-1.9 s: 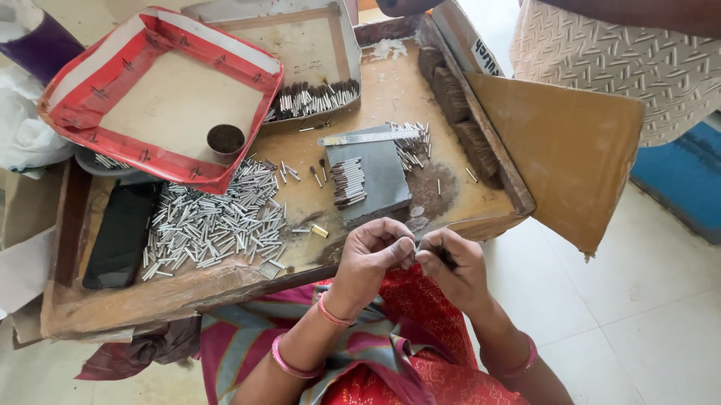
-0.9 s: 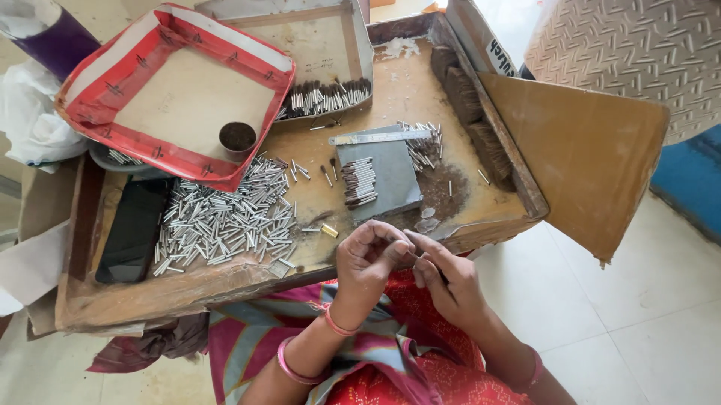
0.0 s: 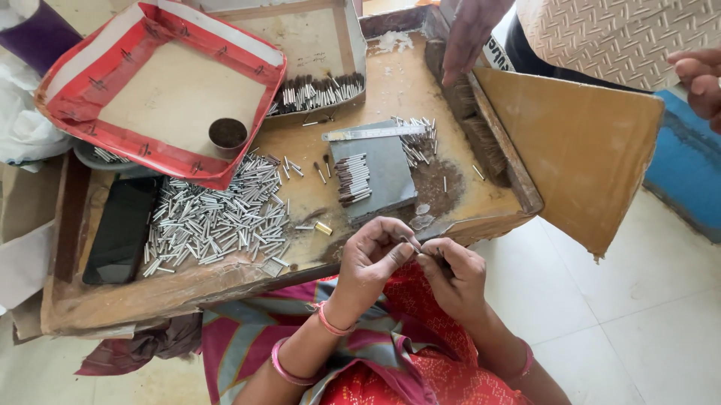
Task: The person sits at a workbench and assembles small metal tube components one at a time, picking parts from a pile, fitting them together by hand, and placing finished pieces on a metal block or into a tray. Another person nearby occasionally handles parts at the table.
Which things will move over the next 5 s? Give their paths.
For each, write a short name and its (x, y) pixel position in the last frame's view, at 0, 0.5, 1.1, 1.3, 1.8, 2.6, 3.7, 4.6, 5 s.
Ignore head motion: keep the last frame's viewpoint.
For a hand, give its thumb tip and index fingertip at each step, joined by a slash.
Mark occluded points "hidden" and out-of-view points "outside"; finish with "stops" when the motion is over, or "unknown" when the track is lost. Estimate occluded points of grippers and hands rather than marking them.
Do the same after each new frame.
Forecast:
thin metal pin tool with dark handle: (440, 264) (442, 264) (444, 271) (445, 273) (460, 237) (447, 246) hidden (434, 260) (430, 267)
small metal tube with bristles: (413, 245) (419, 251) (415, 257) (417, 258) (413, 242) (416, 236) (398, 246) (413, 247) (403, 250)
left hand: (403, 244)/(404, 238) (416, 251)/(411, 245) (410, 251)/(411, 250) (411, 251)/(410, 251) (411, 251)/(409, 246) (409, 234)/(409, 233) (394, 241)/(394, 237) (409, 248)/(407, 241) (405, 255)/(402, 251)
right hand: (421, 255)/(426, 254) (425, 258)/(429, 254) (426, 272)/(425, 267) (423, 270)/(428, 259) (439, 224)/(444, 225) (424, 238)/(431, 231) (420, 259)/(406, 238) (419, 253)/(418, 247) (410, 260)/(415, 254)

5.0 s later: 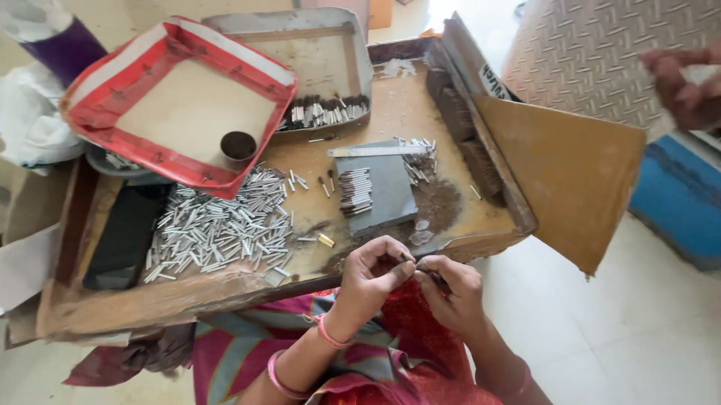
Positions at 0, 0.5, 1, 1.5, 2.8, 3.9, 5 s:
thin metal pin tool with dark handle: (437, 281) (443, 280) (443, 288) (457, 241) (461, 202) hidden hidden
small metal tube with bristles: hidden hidden hidden hidden (447, 198) (419, 252) (422, 269)
left hand: (413, 268)/(410, 264) (418, 267)/(417, 260) (416, 265)/(413, 262) (405, 260)/(404, 254) (418, 243)/(417, 236) (415, 251)/(412, 250) (417, 260)/(418, 263)
right hand: (418, 273)/(423, 268) (428, 271)/(427, 266) (426, 278)/(430, 274) (442, 225)/(443, 225) (450, 202)/(459, 192) (430, 263)/(421, 232) (425, 285)/(428, 281)

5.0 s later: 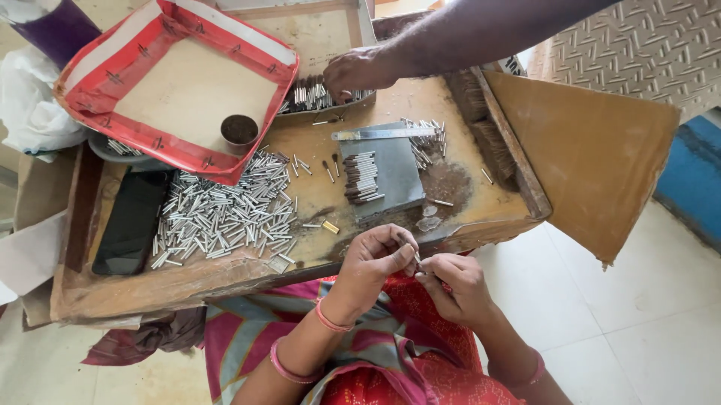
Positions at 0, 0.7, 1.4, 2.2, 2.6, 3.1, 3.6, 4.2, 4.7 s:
thin metal pin tool with dark handle: hidden (440, 274) (451, 217) hidden hidden hidden hidden (442, 270) (444, 273)
small metal tube with bristles: (417, 259) (415, 262) (370, 197) hidden hidden hidden hidden hidden hidden
small metal tube with bristles: (443, 202) (443, 202) (440, 205) (445, 264) (406, 237) (406, 243) (408, 257) (419, 254) (416, 259)
left hand: (412, 250)/(413, 253) (414, 255)/(410, 250) (364, 202)/(367, 195) (438, 268)/(438, 268) (399, 232)/(400, 230) (405, 241)/(402, 237) (404, 247)/(405, 246) (411, 246)/(410, 246) (415, 255)/(409, 252)
right hand: (421, 274)/(424, 270) (424, 268)/(423, 263) (445, 208)/(452, 208) (467, 241)/(465, 211) (427, 254)/(417, 231) (420, 252)/(414, 220) (418, 265)/(421, 261) (425, 262)/(427, 257) (422, 269)/(426, 258)

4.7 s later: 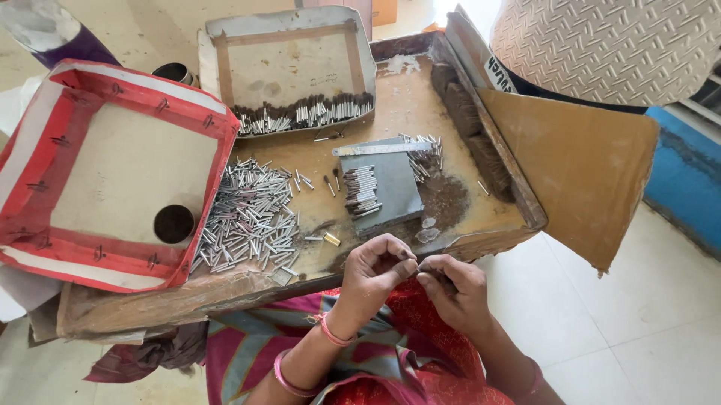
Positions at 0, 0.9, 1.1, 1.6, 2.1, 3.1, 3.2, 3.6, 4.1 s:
thin metal pin tool with dark handle: (443, 280) hidden hidden (470, 202) (476, 205) (457, 243) (458, 245) hidden hidden
small metal tube with bristles: (415, 267) (380, 207) (380, 204) hidden hidden hidden hidden hidden hidden
small metal tube with bristles: hidden hidden hidden hidden (463, 199) (431, 232) (430, 233) (417, 247) (417, 243)
left hand: (413, 263)/(408, 260) (373, 214)/(376, 202) (377, 212)/(376, 203) (394, 226)/(397, 221) (275, 169)/(299, 170) (423, 243)/(426, 236) (422, 246)/(427, 238) (410, 248)/(411, 244) (406, 234)/(406, 234)
right hand: (421, 277)/(425, 266) (425, 169)/(433, 170) (448, 189)/(453, 186) (457, 203)/(465, 196) (462, 203)/(465, 195) (436, 236)/(437, 229) (440, 237)/(442, 233) (452, 236)/(443, 230) (431, 254)/(425, 239)

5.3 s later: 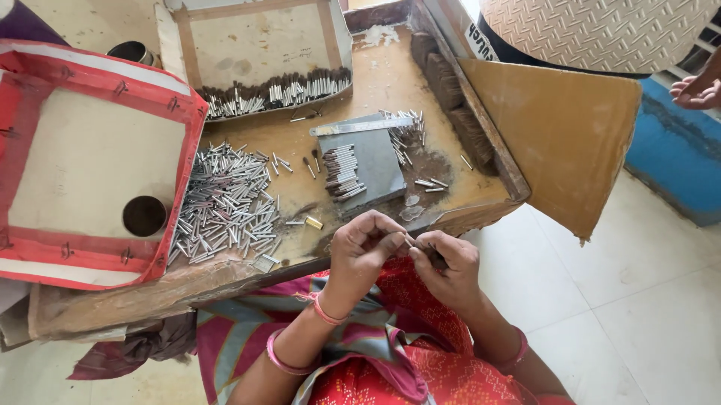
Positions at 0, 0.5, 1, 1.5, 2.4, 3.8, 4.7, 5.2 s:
thin metal pin tool with dark handle: (433, 258) (431, 261) (429, 265) (431, 262) (445, 189) hidden (442, 256) (437, 263)
small metal tube with bristles: (409, 241) (404, 241) (409, 248) (409, 248) (359, 178) hidden hidden hidden
small metal tube with bristles: (424, 183) (424, 183) (424, 183) (424, 183) (424, 184) (411, 213) (417, 243) (414, 246)
left hand: (400, 236)/(400, 235) (398, 233)/(401, 234) (405, 244)/(402, 242) (403, 241)/(399, 243) (370, 176)/(368, 172) (397, 202)/(399, 199) (410, 236)/(409, 235) (409, 239)/(410, 240)
right hand: (414, 248)/(419, 247) (412, 263)/(415, 258) (411, 259)/(413, 253) (414, 254)/(419, 251) (431, 188)/(438, 181) (429, 224)/(418, 199) (420, 247)/(426, 247) (418, 256)/(424, 250)

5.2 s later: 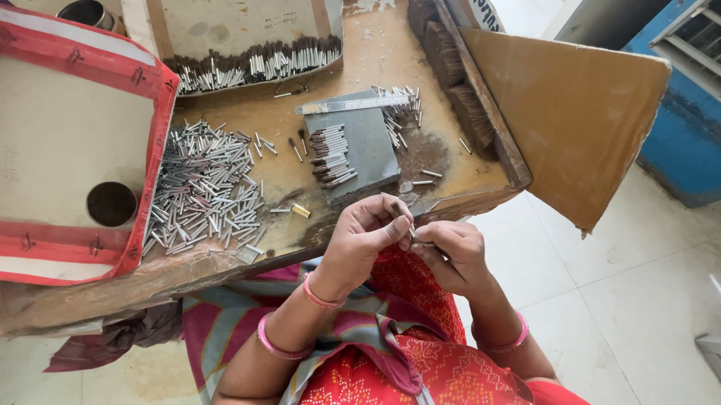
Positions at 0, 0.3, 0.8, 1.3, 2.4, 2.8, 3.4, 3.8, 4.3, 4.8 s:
thin metal pin tool with dark handle: (434, 247) (439, 247) (462, 213) (453, 170) (453, 162) (478, 157) (434, 216) (440, 228) (436, 241) (441, 246)
small metal tube with bristles: (410, 230) (408, 231) (408, 227) (354, 171) hidden hidden hidden hidden hidden hidden
small metal tube with bristles: (422, 182) (422, 182) (422, 182) (436, 169) (429, 163) (469, 199) (417, 200) (410, 208) (417, 226) (417, 228)
left hand: (405, 222)/(406, 223) (404, 220)/(405, 222) (402, 229)/(399, 227) (345, 157)/(346, 152) (408, 161)/(405, 156) (430, 203)/(431, 204) (401, 194)/(398, 189) (392, 194)/(390, 190) (409, 222)/(415, 218) (404, 217)/(404, 219)
right hand: (414, 239)/(421, 234) (414, 234)/(422, 232) (435, 213)/(436, 213) (442, 167)/(450, 161) (437, 169)/(447, 154) (495, 175)/(479, 136) (421, 203)/(417, 176) (427, 224)/(423, 210) (410, 236)/(419, 221) (419, 237)/(426, 235)

